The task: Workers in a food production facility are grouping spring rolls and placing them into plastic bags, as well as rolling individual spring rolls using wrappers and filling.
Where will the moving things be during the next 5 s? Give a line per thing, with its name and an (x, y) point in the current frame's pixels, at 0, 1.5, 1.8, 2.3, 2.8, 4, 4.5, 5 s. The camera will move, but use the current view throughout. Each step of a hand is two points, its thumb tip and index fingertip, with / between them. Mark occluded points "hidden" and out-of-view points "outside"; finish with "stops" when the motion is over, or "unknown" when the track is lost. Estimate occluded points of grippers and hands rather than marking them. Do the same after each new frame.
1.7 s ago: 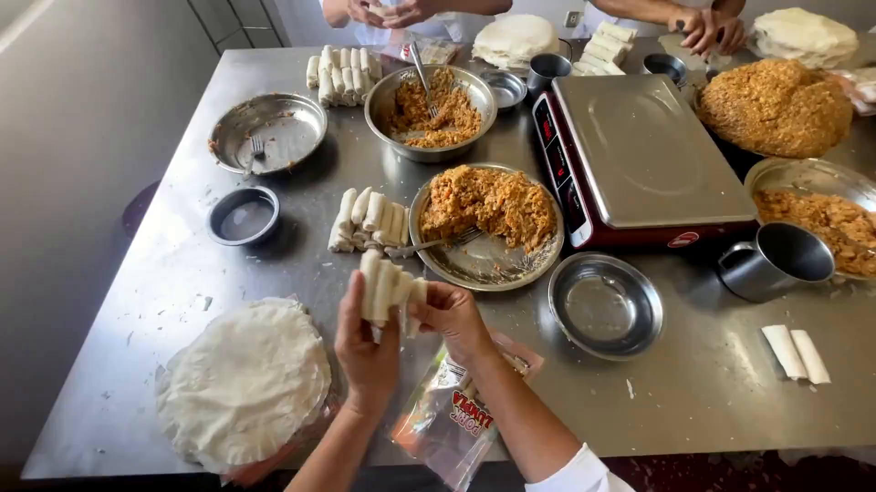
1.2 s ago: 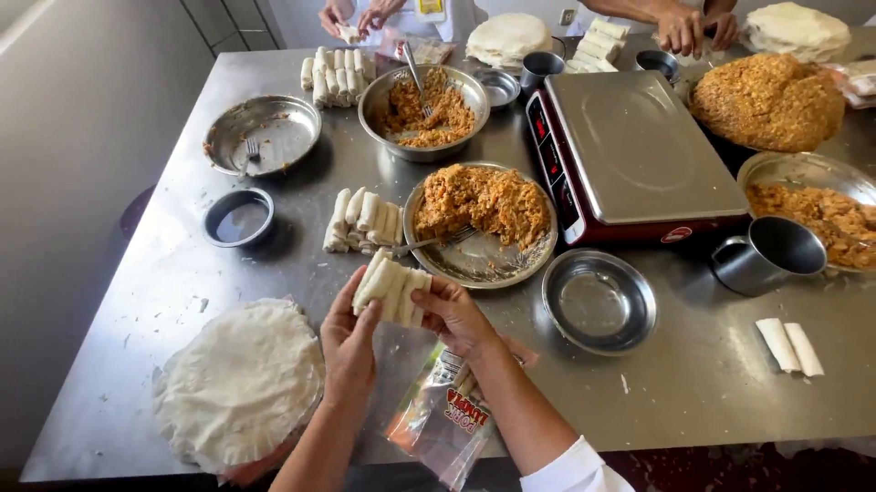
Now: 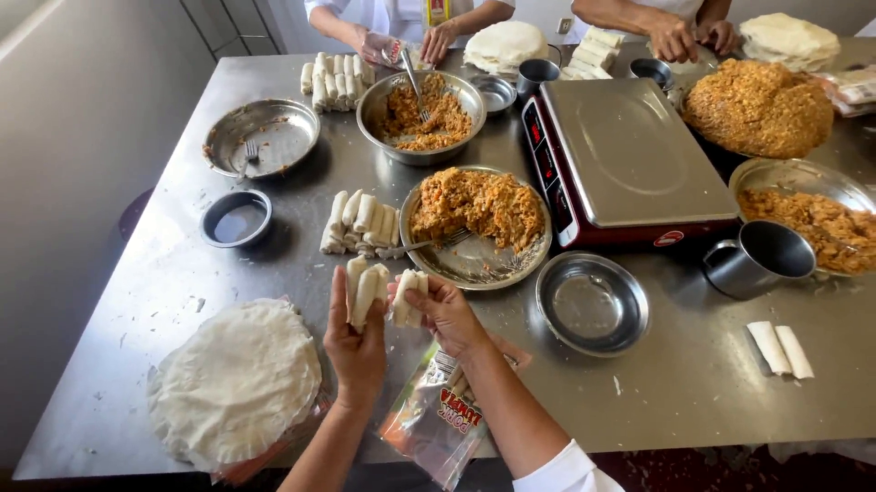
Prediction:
bunch of spring rolls: (397, 297) (421, 297) (425, 294) (435, 289) (417, 298) (430, 289) (427, 315) (431, 342)
left hand: (372, 306)/(331, 273) (371, 298)/(361, 269) (403, 296)/(394, 273) (389, 305)/(382, 269) (394, 300)/(384, 279) (353, 205)/(348, 205) (381, 318)/(363, 280) (449, 385)/(401, 306)
right hand: (402, 290)/(401, 278) (395, 282)/(399, 274) (407, 271)/(420, 286) (415, 284)/(414, 276) (398, 301)/(399, 275) (415, 277)/(425, 251) (395, 305)/(407, 298) (436, 340)/(434, 299)

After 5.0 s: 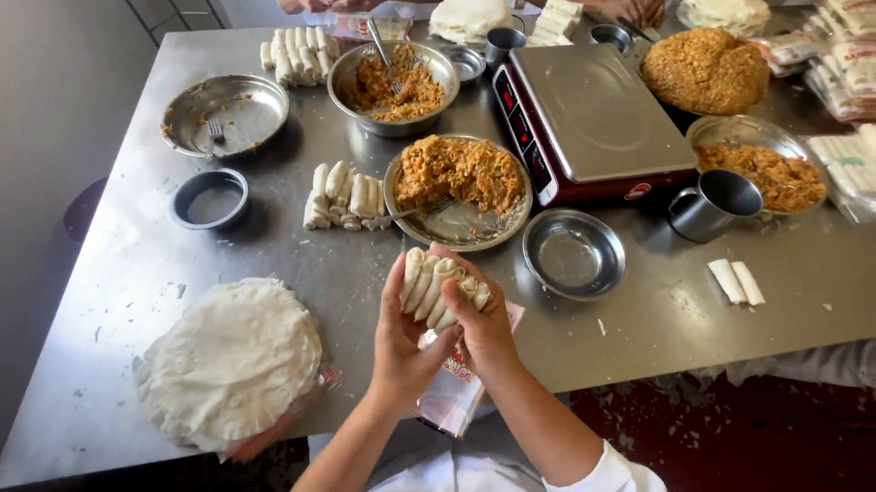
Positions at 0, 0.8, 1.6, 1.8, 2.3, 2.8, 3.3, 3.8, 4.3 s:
bunch of spring rolls: (438, 290) (387, 452) (428, 407) (431, 381) (449, 365) (448, 356) (564, 211) (585, 131) (588, 133)
printed plastic lumpia bag: (458, 383) (453, 346) (456, 349) (452, 348) (457, 345) (463, 341) (545, 217) (589, 121) (590, 121)
left hand: (459, 328)/(405, 259) (369, 490)/(375, 410) (422, 440)/(394, 394) (430, 414)/(411, 380) (450, 391)/(419, 349) (376, 409)/(377, 396) (407, 367)/(417, 361) stops
right hand: (444, 285)/(436, 250) (439, 424)/(469, 423) (498, 333)/(485, 327) (493, 334)/(479, 318) (475, 350)/(463, 327) (428, 398)/(428, 353) (583, 149)/(569, 171) (584, 167)/(624, 106) (584, 154)/(637, 99)

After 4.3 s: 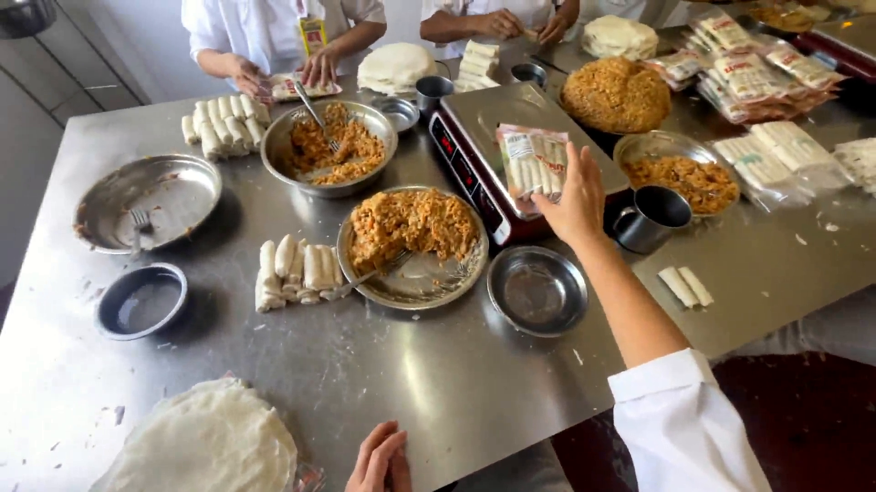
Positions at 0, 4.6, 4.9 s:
stack of round white wrappers: (203, 441) (203, 471) (189, 487)
left hand: (396, 447)/(406, 437) (330, 484)/(305, 450) outside/(221, 490)
right hand: (534, 196)/(573, 141) outside (350, 489)/(325, 490)

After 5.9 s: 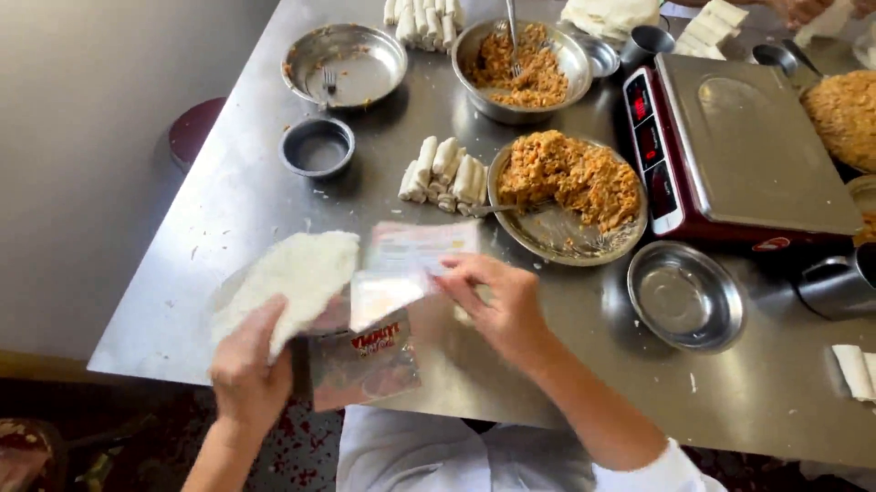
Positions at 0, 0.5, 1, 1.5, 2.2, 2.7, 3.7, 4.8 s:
stack of round white wrappers: (285, 287) (295, 284) (310, 298) (314, 311) stops
stack of empty printed plastic bags: (363, 358) (363, 358) (358, 364) (353, 375) stops
printed plastic lumpia bag: (413, 267) (517, 351) (519, 365) stops
bunch of spring rolls: hidden hidden hidden (423, 186) (489, 219) (509, 256) (532, 276) (529, 280)
left hand: (288, 331)/(277, 303) (282, 338)/(298, 302) (331, 356)/(323, 322) (432, 189)/(434, 176) (484, 225)/(483, 214) (500, 266)/(494, 230) (518, 286)/(524, 266) (422, 154)/(427, 141)
right hand: (438, 288)/(442, 285) (484, 391)/(477, 368) (382, 381)/(382, 349) (494, 261)/(488, 270) (526, 245)/(505, 232) (529, 257)/(523, 241) (545, 241)/(531, 236) (515, 256)/(510, 252)

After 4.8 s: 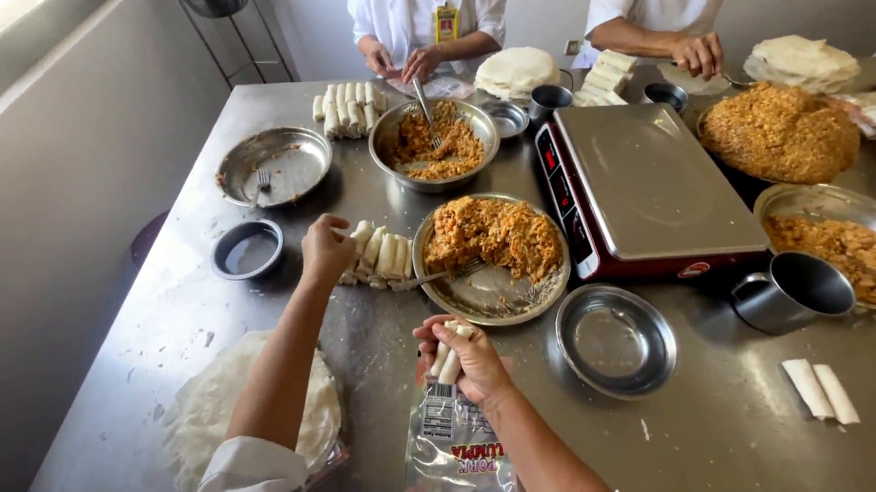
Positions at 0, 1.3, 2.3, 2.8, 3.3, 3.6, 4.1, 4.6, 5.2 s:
bunch of spring rolls: (450, 351) (446, 358) (441, 368) (422, 399) (416, 435) (419, 444) (435, 447) (448, 448) (455, 448)
left hand: (341, 241)/(347, 228) (345, 273)/(366, 239) (325, 286)/(313, 244) (408, 429)/(374, 382) (387, 461)/(361, 426) (393, 473)/(366, 443) (388, 461)/(384, 439) (390, 457)/(407, 450) (414, 456)/(414, 426)
right hand: (433, 330)/(428, 326) (424, 335)/(419, 330) (424, 346)/(410, 330) (427, 401)/(429, 356) (432, 440)/(434, 398) (431, 440)/(438, 406) (423, 468)/(424, 429) (453, 441)/(452, 401) (459, 446)/(460, 405)

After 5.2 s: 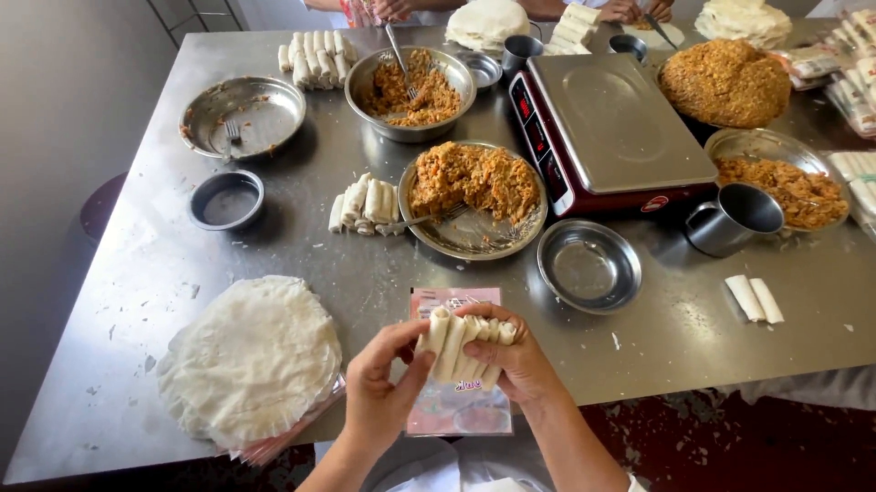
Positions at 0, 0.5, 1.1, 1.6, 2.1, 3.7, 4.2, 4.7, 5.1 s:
printed plastic lumpia bag: (458, 364) (458, 364) (458, 364) (458, 364) (458, 364) (460, 352) (456, 338) (448, 339) (447, 343)
bunch of spring rolls: (463, 347) (459, 359) (461, 350) (462, 357) (452, 375) (371, 416) (390, 418) (407, 419) (407, 409)
left hand: (429, 354)/(427, 327) (429, 366)/(424, 334) (472, 390)/(435, 318) (464, 394)/(430, 315) (441, 401)/(433, 338) (343, 425)/(349, 390) unknown
right hand: (465, 347)/(463, 315) (466, 354)/(449, 316) (468, 351)/(471, 287) (477, 335)/(464, 304) (547, 302)/(568, 258) (482, 412)/(481, 409) (445, 393)/(453, 396) (455, 413)/(428, 407) (429, 375)/(413, 365)

